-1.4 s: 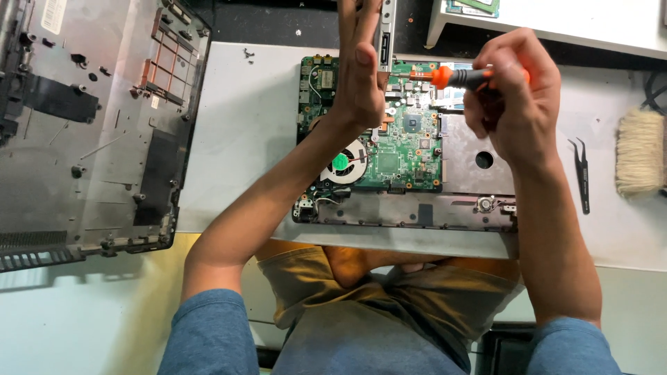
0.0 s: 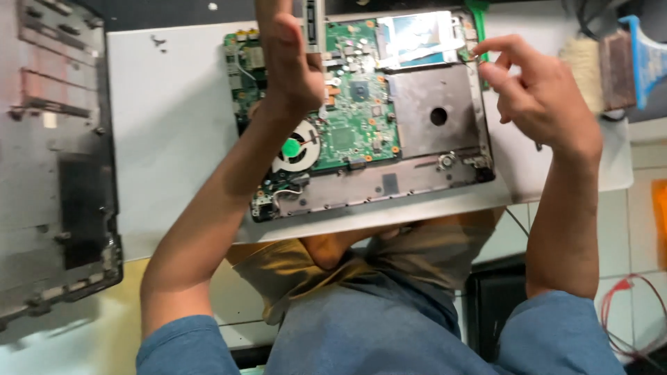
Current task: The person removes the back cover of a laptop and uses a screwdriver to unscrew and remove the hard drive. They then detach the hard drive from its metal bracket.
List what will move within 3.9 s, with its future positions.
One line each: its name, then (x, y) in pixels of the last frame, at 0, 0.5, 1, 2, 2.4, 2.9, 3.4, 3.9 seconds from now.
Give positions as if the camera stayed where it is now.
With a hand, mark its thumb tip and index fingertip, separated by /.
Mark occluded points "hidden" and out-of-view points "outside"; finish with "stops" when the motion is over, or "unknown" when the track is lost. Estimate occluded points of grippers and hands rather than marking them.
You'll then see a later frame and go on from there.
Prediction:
orange and black screwdriver: hidden hidden hidden (420, 33) (423, 27) (478, 0) outside hidden
laptop optical disc drive: (312, 25) (308, 27) (325, 25) (371, 18) (358, 21) (318, 26) (312, 39) (310, 41)
gray metal drive cover plate: hidden hidden hidden (384, 14) (381, 32) (420, 4) (448, 14) (442, 19)
right hand: (489, 75)/(474, 58) (462, 84)/(472, 89) (461, 66)/(482, 62) (354, 83)/outside (373, 105)/outside outside outside outside/(528, 6)

